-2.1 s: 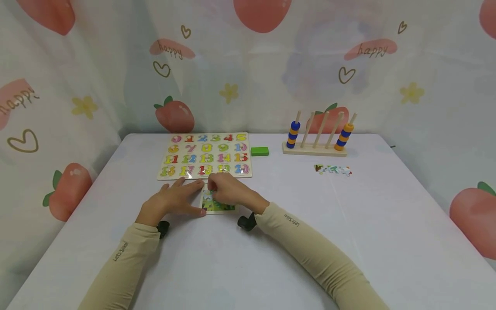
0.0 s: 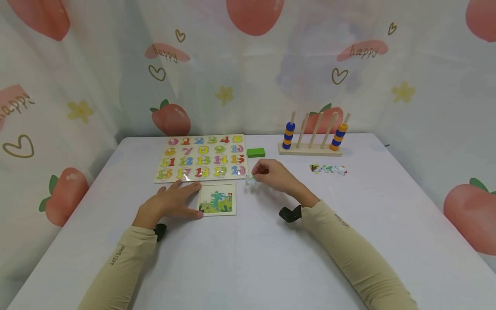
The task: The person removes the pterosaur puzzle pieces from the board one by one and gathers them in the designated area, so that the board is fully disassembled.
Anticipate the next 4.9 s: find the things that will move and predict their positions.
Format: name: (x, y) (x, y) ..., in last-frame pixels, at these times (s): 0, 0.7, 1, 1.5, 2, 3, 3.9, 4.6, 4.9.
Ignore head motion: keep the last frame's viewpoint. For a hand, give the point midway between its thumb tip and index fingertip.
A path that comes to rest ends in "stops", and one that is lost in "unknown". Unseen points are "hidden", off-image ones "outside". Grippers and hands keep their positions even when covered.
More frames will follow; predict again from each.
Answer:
pale blue jigsaw piece: (250, 180) (273, 175) (283, 174) (297, 175) (312, 172) (319, 181) hidden (320, 182) (320, 182)
right hand: (263, 176) (285, 171) (295, 169) (309, 170) (324, 167) (330, 176) (303, 169) (260, 180) (247, 186)

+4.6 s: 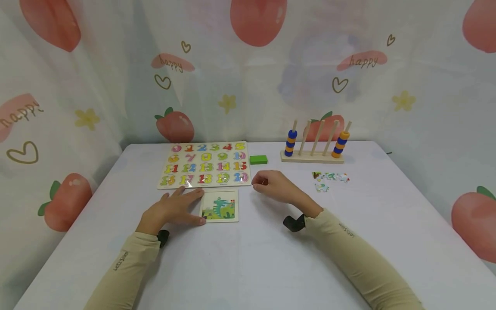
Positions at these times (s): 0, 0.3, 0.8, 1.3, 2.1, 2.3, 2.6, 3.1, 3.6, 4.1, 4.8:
teal jigsaw piece: (219, 204) (219, 204) (219, 204) (219, 204) (219, 204) (218, 205) (218, 204) (218, 202) (227, 196) (241, 191) (262, 187)
right hand: (262, 186) (249, 191) (236, 199) (228, 201) (227, 204) (227, 204) (226, 201) (227, 194) (236, 186) (249, 182) (269, 177)

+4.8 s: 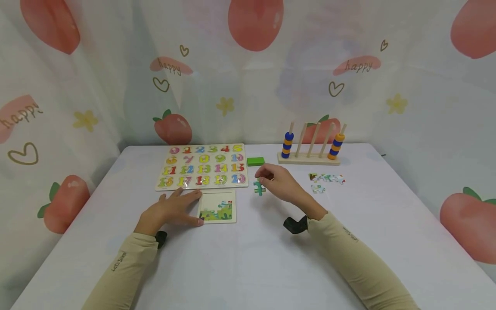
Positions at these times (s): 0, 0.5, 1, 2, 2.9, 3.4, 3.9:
teal jigsaw piece: (259, 188) (276, 185) (291, 181) (326, 178) (331, 188) stops
right hand: (266, 178) (284, 176) (298, 171) (334, 169) (339, 181) (341, 179) (331, 168)

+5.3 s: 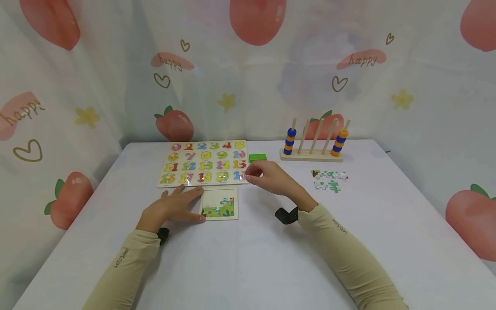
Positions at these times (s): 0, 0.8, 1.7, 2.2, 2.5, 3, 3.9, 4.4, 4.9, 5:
jigsaw piece with teal and red details: (229, 202) (229, 202) (228, 203) (227, 202) (226, 203) (226, 200) (238, 191) (253, 186) (268, 184) (270, 184)
right hand: (255, 177) (235, 200) (235, 203) (235, 202) (235, 200) (235, 199) (248, 190) (264, 185) (279, 184) (282, 183)

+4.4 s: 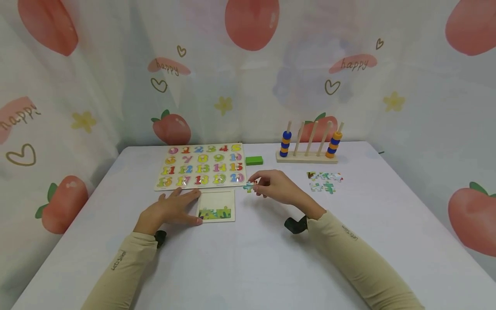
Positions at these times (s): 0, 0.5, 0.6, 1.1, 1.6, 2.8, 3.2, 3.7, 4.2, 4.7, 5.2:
jigsaw piece with teal and red details: (249, 187) (263, 185) (266, 185) (284, 183) (304, 180) (342, 180) (343, 185) (341, 188) stops
right hand: (260, 186) (275, 185) (278, 184) (297, 181) (317, 178) (354, 177) (356, 182) (354, 184) (354, 184) (354, 180) (334, 171)

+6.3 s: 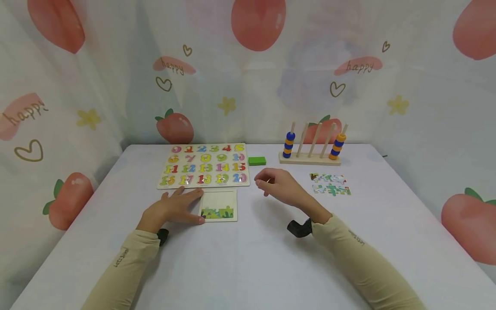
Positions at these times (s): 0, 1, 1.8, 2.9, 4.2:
right hand: (264, 182) (224, 200) (217, 210) (217, 210) (218, 203)

